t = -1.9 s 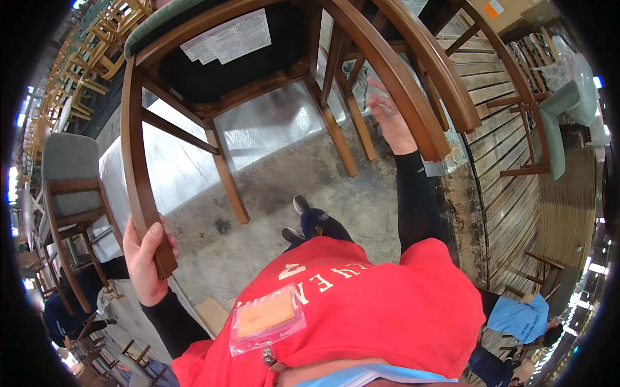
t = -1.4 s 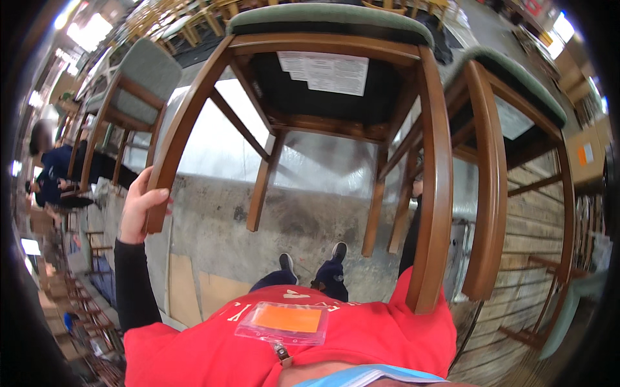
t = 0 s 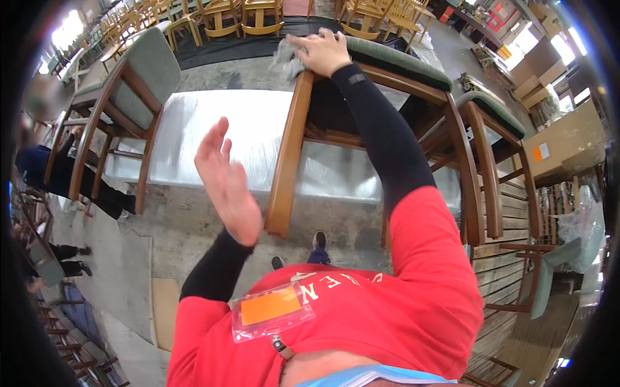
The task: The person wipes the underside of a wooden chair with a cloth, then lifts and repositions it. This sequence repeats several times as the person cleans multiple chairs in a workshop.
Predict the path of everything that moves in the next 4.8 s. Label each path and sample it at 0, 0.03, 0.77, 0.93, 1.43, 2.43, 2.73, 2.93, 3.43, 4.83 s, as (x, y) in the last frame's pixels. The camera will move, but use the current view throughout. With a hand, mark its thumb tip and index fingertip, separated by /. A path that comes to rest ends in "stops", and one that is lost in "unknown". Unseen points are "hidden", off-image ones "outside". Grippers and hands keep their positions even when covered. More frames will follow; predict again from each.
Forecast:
grey cloth: (288, 58) (298, 49) (251, 127) (257, 139) (262, 238) (418, 104) (430, 167) (444, 229) (326, 126) (281, 159)
left hand: (214, 158)/(198, 128) (231, 169)/(206, 129) (285, 196)/(250, 115) (295, 206)/(265, 113) (303, 184)/(308, 120) (315, 220)/(315, 201) (315, 204)/(309, 193) (321, 204)/(314, 194) (290, 167)/(279, 129) (302, 188)/(280, 162)
right hand: (274, 69)/(276, 62) (278, 59)/(280, 53) (248, 160)/(255, 150) (260, 142)/(272, 124) (278, 203)/(248, 207) (415, 105)/(425, 96) (440, 175)/(453, 170) (441, 243)/(446, 229) (313, 144)/(310, 122) (260, 159)/(267, 147)

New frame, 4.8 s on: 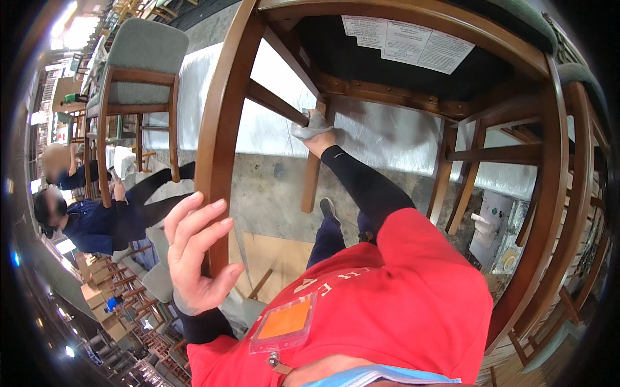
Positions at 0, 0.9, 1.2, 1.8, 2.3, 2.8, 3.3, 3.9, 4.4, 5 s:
grey cloth: (312, 125) (494, 168) (496, 143) (500, 150) (459, 152) (434, 172) (444, 109) (472, 98) (467, 77) (502, 73)
left hand: (250, 268)/(225, 227) (250, 285)/(257, 266) (236, 282)/(249, 264) (234, 281)/(234, 260) (220, 266)/(232, 254) (234, 267)/(246, 256) (225, 273)/(235, 266) (230, 273)/(237, 261) (233, 268)/(240, 257) (233, 265)/(241, 256)
right hand: (282, 129)/(294, 110) (495, 149)/(503, 140) (487, 118)/(497, 115) (488, 132)/(488, 129) (462, 135)/(477, 125) (445, 163)/(451, 160) (461, 118)/(453, 123) (466, 102)/(480, 105) (466, 77)/(488, 85) (488, 38)/(496, 48)

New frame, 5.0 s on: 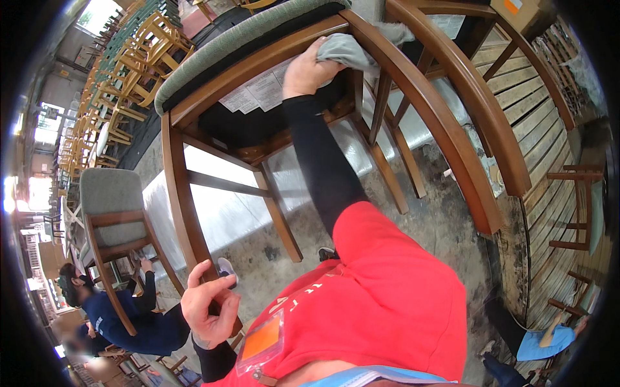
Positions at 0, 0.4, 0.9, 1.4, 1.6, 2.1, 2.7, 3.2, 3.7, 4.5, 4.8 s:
grey cloth: (349, 52) (211, 101) (190, 119) (209, 134) (253, 150) (257, 157) (329, 125) (266, 152) (331, 122) (318, 133) (346, 105)
left hand: (229, 296)/(230, 282) (230, 298)/(231, 284) (238, 299)/(239, 283) (244, 303)/(240, 287) (245, 304)/(239, 287) (244, 315)/(239, 297) (247, 309)/(240, 290) (234, 311)/(232, 296) (234, 310)/(229, 292) (232, 306)/(230, 292) (227, 311)/(225, 296)
right hand: (320, 39)/(335, 39) (248, 90)/(240, 67) (194, 142)/(181, 129) (210, 164)/(193, 159) (248, 171)/(235, 166) (253, 175)/(238, 172) (336, 136)/(331, 122) (268, 167)/(264, 151) (313, 117)/(323, 120) (309, 138)/(315, 128) (337, 116)/(344, 101)

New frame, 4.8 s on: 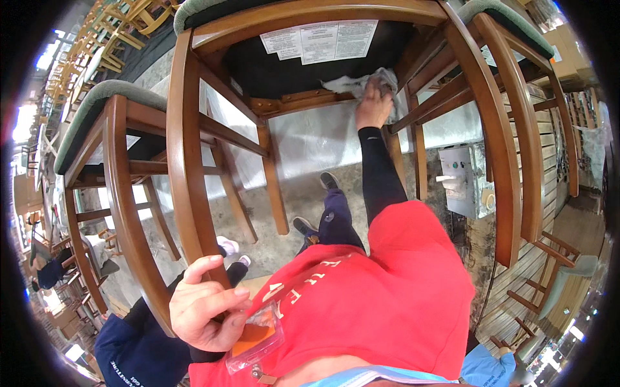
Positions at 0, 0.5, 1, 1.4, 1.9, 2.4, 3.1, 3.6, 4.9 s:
grey cloth: (370, 85) (357, 98) (298, 104) (343, 95) (325, 102) (256, 116) (270, 117) (260, 129) (226, 81)
left hand: (242, 311)/(240, 293) (242, 302)/(244, 288) (235, 296)/(237, 284) (246, 302)/(246, 285) (257, 312)/(255, 292) (245, 304)/(244, 288) (239, 296)/(241, 282) (242, 294)/(245, 283) (245, 280)/(247, 268)
right hand: (357, 94)/(370, 81) (357, 104)/(363, 83) (292, 123)/(292, 102) (328, 105)/(338, 87) (316, 117)/(317, 93) (259, 124)/(256, 105) (271, 126)/(272, 113) (259, 127)/(266, 116) (227, 71)/(229, 56)

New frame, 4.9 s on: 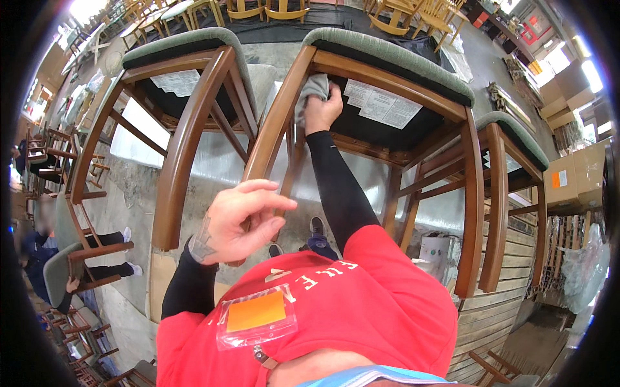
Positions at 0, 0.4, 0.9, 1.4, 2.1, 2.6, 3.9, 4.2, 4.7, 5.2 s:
grey cloth: (311, 95) (309, 96) (345, 99) (333, 98) (424, 139) (440, 126) (323, 90) (266, 188) (278, 98) (310, 184)
left hand: (277, 221)/(289, 210) (273, 221)/(286, 209) (274, 219)/(289, 209) (258, 222)/(275, 211) (258, 222)/(269, 208) (255, 215)/(272, 206) (264, 228)/(281, 214) (229, 251)/(187, 170) (188, 266)/(166, 184) (198, 306)/(174, 272)
right hand: (316, 89)/(323, 80) (314, 94)/(318, 84) (369, 87)/(364, 78) (363, 85)/(358, 79) (439, 138)/(448, 132) (442, 130)/(454, 126) (327, 92)/(334, 75) (253, 241)/(241, 222) (263, 101)/(269, 98) (332, 186)/(324, 181)

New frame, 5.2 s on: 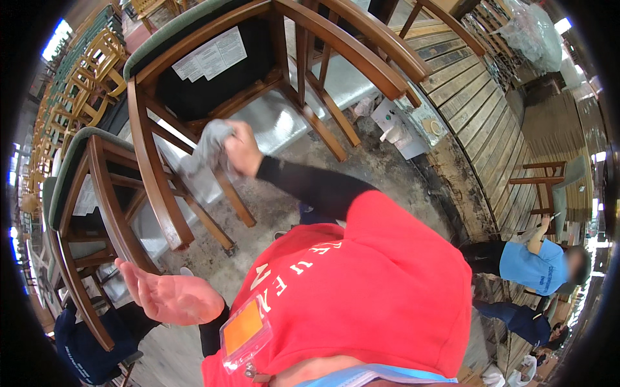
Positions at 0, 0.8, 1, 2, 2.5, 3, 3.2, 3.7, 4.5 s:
grey cloth: (208, 150) (415, 130) (417, 105) hidden hidden hidden hidden hidden hidden
wooden chair with green upholstery: (354, 15) (354, 15) (354, 15) (367, 17) (362, 23) (363, 44) (348, 43) (359, 38) (473, 46)
left hand: (175, 299)/(136, 282) (395, 137)/(397, 140) (366, 75)/(383, 68) (425, 44)/(424, 49) (452, 54)/(448, 58) (326, 38)/(329, 39) (279, 42)/(277, 46) (304, 40)/(303, 46) outside
right hand: (222, 135)/(216, 138) (410, 144)/(408, 145) (429, 114)/(425, 115) (445, 39)/(437, 37) outside outside outside outside/(400, 3) (514, 62)/(508, 60)

